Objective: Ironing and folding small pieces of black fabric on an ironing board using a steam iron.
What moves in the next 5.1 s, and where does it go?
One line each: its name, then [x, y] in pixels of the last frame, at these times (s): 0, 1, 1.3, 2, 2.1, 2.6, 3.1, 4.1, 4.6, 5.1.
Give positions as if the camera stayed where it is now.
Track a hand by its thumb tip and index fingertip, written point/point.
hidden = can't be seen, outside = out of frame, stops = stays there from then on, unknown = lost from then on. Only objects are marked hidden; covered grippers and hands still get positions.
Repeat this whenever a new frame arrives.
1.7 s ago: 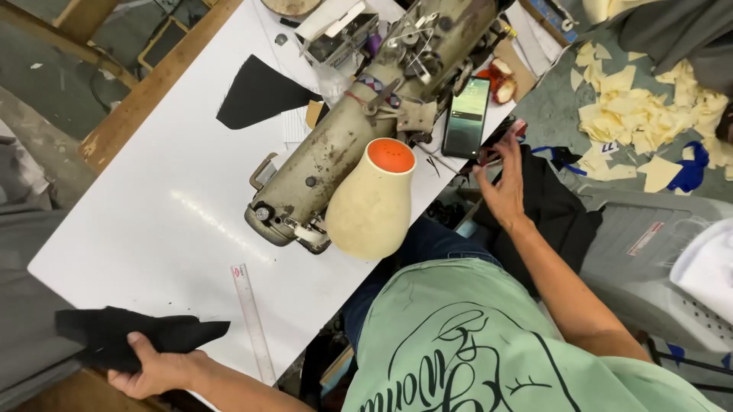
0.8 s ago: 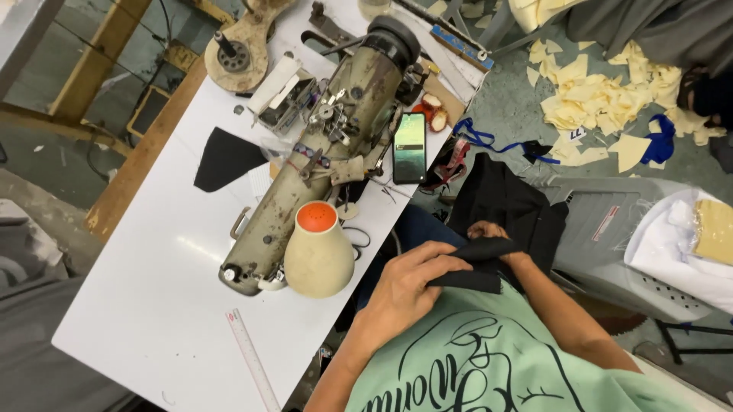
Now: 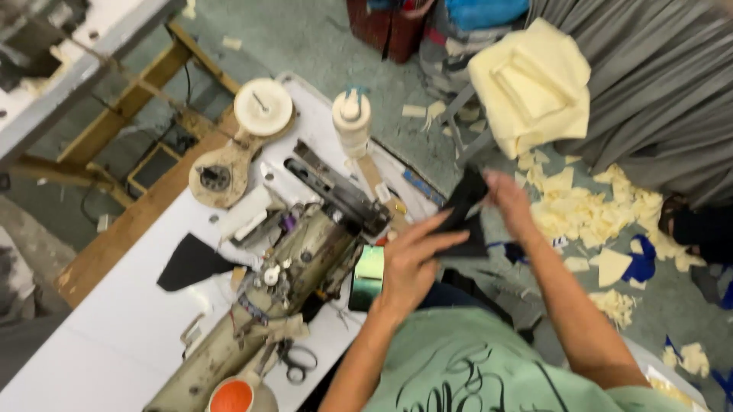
square black fabric piece with seam: [464, 200] [569, 191] [608, 154] outside outside outside outside outside outside outside
long curved black fabric piece: [460, 243] [521, 228] [569, 180] [717, 174] [729, 191] outside outside outside outside outside
left hand: [438, 247]/[464, 239] [509, 223]/[544, 215] [570, 177]/[575, 171] outside/[729, 165] outside outside outside outside outside outside
right hand: [488, 187]/[478, 183] [586, 164]/[602, 157] [645, 126]/[646, 123] outside outside outside outside outside outside outside

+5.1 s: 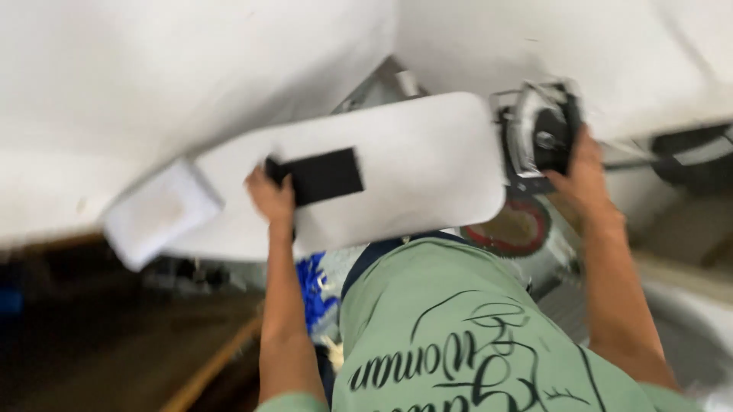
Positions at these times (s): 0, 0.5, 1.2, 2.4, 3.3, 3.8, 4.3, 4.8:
square black fabric piece with seam: [324, 176] [322, 176] [325, 177] [331, 180] [373, 169] [375, 180] [376, 187] [345, 123]
long curved black fabric piece: [278, 189] [240, 195] [209, 213] stops
left hand: [288, 177]/[258, 167] [252, 205]/[226, 190] [354, 196]/[347, 188] [360, 197]/[358, 199] [378, 193]/[377, 191] [388, 203]/[381, 191] [354, 172]/[356, 168] [328, 157]/[338, 157]
right hand: [544, 177]/[583, 126] [542, 167]/[578, 123] [454, 226]/[441, 219] [361, 205]/[359, 201] [389, 191]/[390, 193] [387, 194]/[387, 195] [396, 165]/[393, 163] [385, 147]/[377, 144]

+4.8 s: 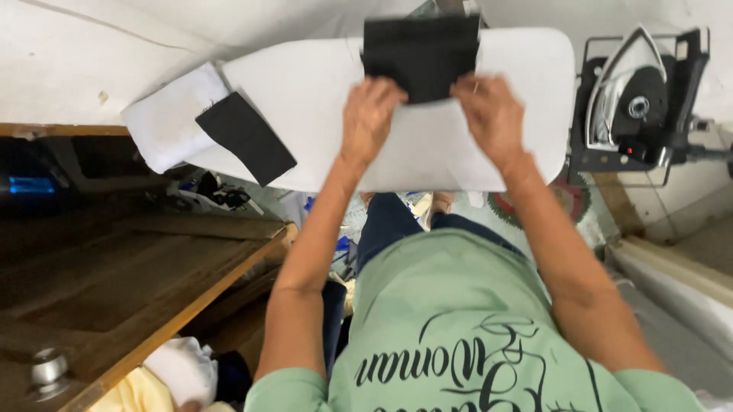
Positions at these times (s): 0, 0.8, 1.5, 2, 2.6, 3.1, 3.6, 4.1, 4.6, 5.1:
square black fabric piece with seam: [420, 57] [414, 114] stops
left hand: [392, 96]/[403, 98] [424, 140]/[436, 122] [436, 136]/[447, 116] [435, 135]/[446, 115] [437, 138]/[449, 117] [427, 138]/[429, 118] [402, 134]/[391, 116] [387, 124]/[367, 124] [388, 126]/[377, 125] [384, 123]/[378, 127]
right hand: [462, 95]/[452, 90] [449, 146]/[439, 143] [453, 143]/[448, 137] [471, 123]/[457, 121] [475, 122]/[458, 113] [440, 144]/[438, 121] stops

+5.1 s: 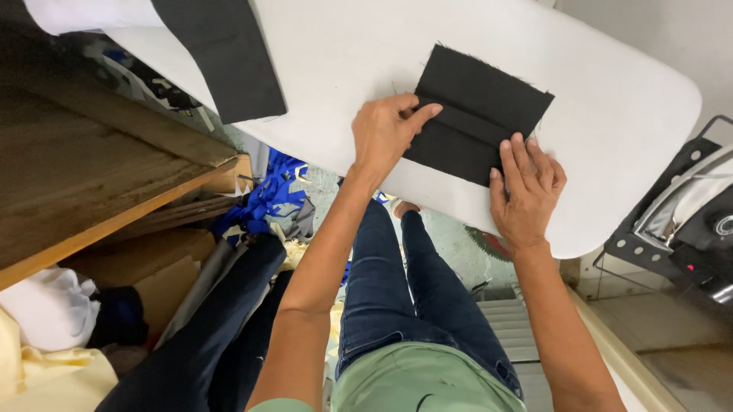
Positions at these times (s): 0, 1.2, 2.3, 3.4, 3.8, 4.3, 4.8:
steam iron with black handle: [699, 220] [699, 220] [699, 220] [716, 207] outside [581, 215] [569, 204]
left hand: [434, 109]/[420, 110] [479, 149]/[511, 140] [477, 146]/[519, 140] [471, 159]/[514, 147] stops
right hand: [496, 167]/[501, 140] [507, 171]/[515, 152] [508, 167]/[519, 143] outside outside [592, 237]/[617, 248] [569, 227]/[629, 255]

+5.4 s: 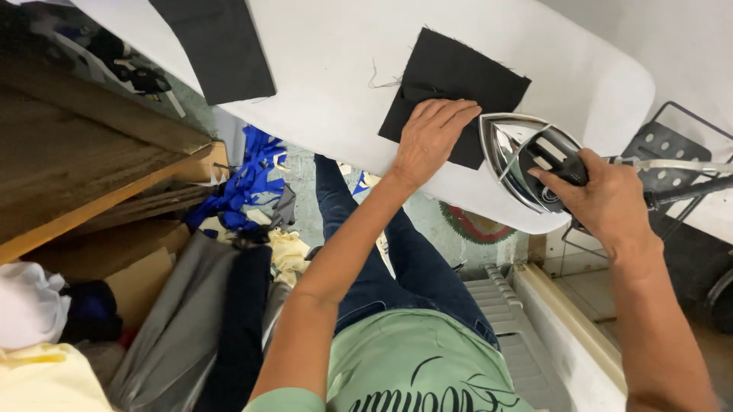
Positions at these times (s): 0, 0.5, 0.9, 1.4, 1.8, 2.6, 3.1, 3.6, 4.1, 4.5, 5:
left hand: [464, 117]/[479, 109] [459, 106]/[472, 95] [434, 89]/[394, 80] [437, 91]/[411, 89] [428, 82]/[395, 80] [446, 97]/[417, 70] [429, 89]/[406, 65] [423, 87]/[432, 88] [439, 133]/[450, 102] [434, 132]/[449, 102] [421, 132]/[448, 101]
right hand: [539, 178]/[579, 184] [541, 176]/[585, 183] [541, 179]/[581, 178] [544, 174]/[592, 180] [540, 172]/[595, 179] [538, 169]/[593, 179] stops

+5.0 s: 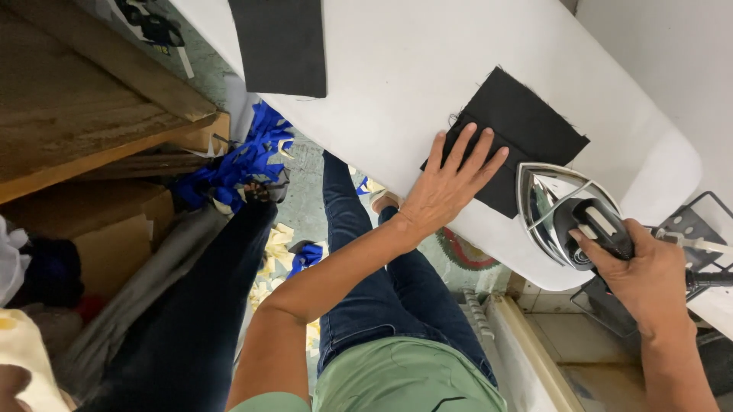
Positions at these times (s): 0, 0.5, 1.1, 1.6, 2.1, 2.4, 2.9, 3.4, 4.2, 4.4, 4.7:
steam iron with black handle: [573, 215] [571, 214] [563, 200] [554, 197] [545, 186] [543, 183] [533, 178] stops
left hand: [464, 169]/[506, 148] [449, 167]/[506, 148] [461, 171]/[495, 136] [459, 165]/[497, 137] [451, 142]/[489, 112] [452, 113]/[493, 93] [455, 97]/[493, 95] [439, 84]/[471, 70] [451, 125]/[446, 123] [445, 123]/[443, 128] [446, 121]/[445, 128]
right hand: [579, 243]/[625, 261] [588, 236]/[581, 241] [566, 222]/[621, 245] [558, 221]/[605, 237] [549, 208]/[589, 216] [543, 210]/[594, 217] [534, 202]/[585, 208] [533, 200]/[586, 202] [534, 206]/[585, 208] [535, 206]/[589, 212] [536, 208]/[583, 206]

